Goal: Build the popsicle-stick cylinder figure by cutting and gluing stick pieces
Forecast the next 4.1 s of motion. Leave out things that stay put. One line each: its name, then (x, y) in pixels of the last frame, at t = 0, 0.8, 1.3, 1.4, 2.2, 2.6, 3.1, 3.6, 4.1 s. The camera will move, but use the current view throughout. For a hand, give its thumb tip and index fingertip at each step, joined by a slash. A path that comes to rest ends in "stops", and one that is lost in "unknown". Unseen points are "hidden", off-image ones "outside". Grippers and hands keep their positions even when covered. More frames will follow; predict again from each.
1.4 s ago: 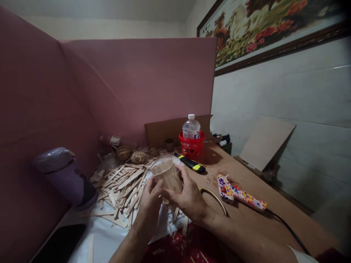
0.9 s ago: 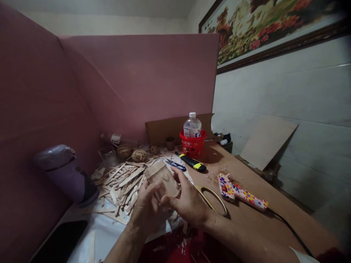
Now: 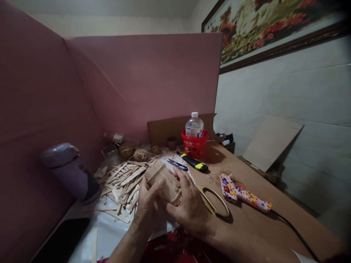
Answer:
popsicle-stick cylinder: (163, 182) (161, 183) (166, 175) (165, 176) (171, 171) (170, 171) (172, 169) (179, 166) (162, 176)
left hand: (165, 177)/(158, 165) (159, 179)/(158, 165) (154, 171)/(151, 162) (152, 170)/(155, 162) (151, 171)/(162, 170) (154, 173)/(165, 173) (152, 172)/(162, 171) (172, 183)/(166, 171) (168, 179)/(161, 170)
right hand: (164, 198)/(174, 166) (170, 184)/(172, 170) (171, 184)/(170, 166) (175, 179)/(168, 166) (186, 166)/(166, 174) (186, 167)/(168, 173) (185, 167)/(169, 170) (190, 169)/(185, 160) (180, 172)/(176, 168)

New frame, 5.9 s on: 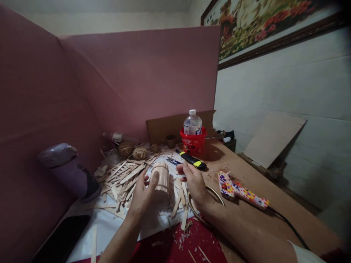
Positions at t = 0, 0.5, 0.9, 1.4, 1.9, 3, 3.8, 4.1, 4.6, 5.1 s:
right hand: (184, 161)/(177, 168) (181, 163)/(175, 171) (174, 168)/(168, 177) (173, 173)/(168, 181) (174, 172)/(169, 178) (185, 166)/(178, 173) (185, 159)/(188, 165) (186, 159)/(187, 166) (184, 161)/(185, 167) (171, 174)/(168, 171)

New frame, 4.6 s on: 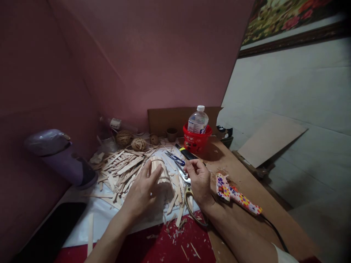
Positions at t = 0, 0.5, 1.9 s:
popsicle-stick cylinder: (160, 178) (158, 175) (157, 166)
left hand: (159, 186)/(162, 167) (155, 172)/(146, 161) (165, 175)/(146, 154)
right hand: (187, 161)/(187, 167) (172, 174)/(168, 169) (179, 168)/(172, 173)

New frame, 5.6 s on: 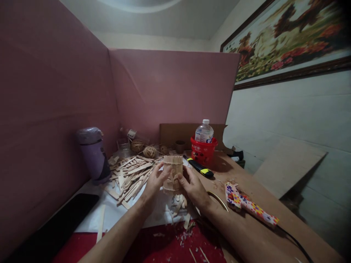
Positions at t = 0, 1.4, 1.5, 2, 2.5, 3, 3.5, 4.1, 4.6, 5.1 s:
popsicle-stick cylinder: (173, 173) (163, 166) stops
left hand: (170, 166)/(170, 162) (169, 167)/(158, 149) (170, 168)/(159, 148) (183, 192)/(179, 195) (179, 194)/(174, 200) (177, 191)/(175, 198) (177, 191)/(174, 200) (159, 168)/(162, 184) (144, 169)/(145, 173) (146, 176)/(142, 179)
right hand: (177, 173)/(175, 164) (195, 159)/(188, 163) (195, 159)/(188, 164) (194, 161)/(187, 166) (194, 162)/(186, 167) (194, 158)/(188, 165) (190, 155)/(185, 163) (188, 165)/(184, 172) stops

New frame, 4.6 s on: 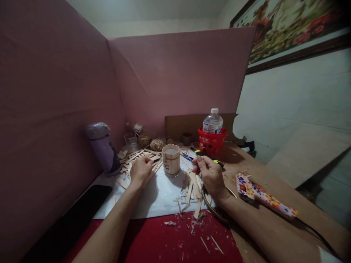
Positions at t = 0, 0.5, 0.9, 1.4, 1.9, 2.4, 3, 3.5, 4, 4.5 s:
wooden popsicle stick: hidden hidden (150, 159) (182, 181) (179, 170) (186, 175) (188, 184) (186, 175) stops
left hand: (152, 161)/(153, 165) (154, 168)/(151, 171) (155, 157)/(153, 156) (180, 171)/(178, 171) (174, 171)/(173, 170) (191, 174)/(186, 184) (190, 181)/(187, 191) (190, 171)/(188, 179) (188, 170)/(186, 179) (187, 173)/(186, 182)
right hand: (197, 155)/(193, 163) (196, 156)/(192, 164) (196, 157)/(191, 165) (189, 174)/(183, 166) (186, 166)/(190, 173) (186, 171)/(186, 176) (187, 173)/(187, 178) (187, 164)/(189, 171) (187, 167)/(189, 172) (187, 172)/(188, 178)

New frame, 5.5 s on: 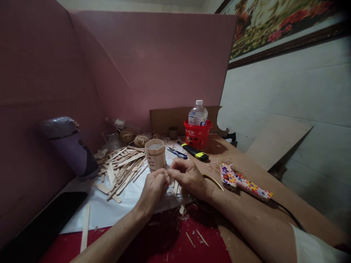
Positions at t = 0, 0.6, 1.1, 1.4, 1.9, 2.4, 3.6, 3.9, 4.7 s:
left hand: (168, 175)/(167, 182) (168, 175)/(165, 185) (172, 170)/(174, 169) (168, 174)/(174, 172) (169, 176)/(175, 175) (174, 169)/(175, 172) (174, 182)/(177, 176) (172, 171)/(174, 174) (174, 171)/(175, 175)
right hand: (168, 171)/(173, 177) (167, 173)/(172, 179) (175, 162)/(174, 165) (172, 166)/(170, 168) (173, 167)/(170, 171) (178, 158)/(177, 164) (171, 168)/(171, 168) (170, 166)/(172, 170) (173, 167)/(171, 168)

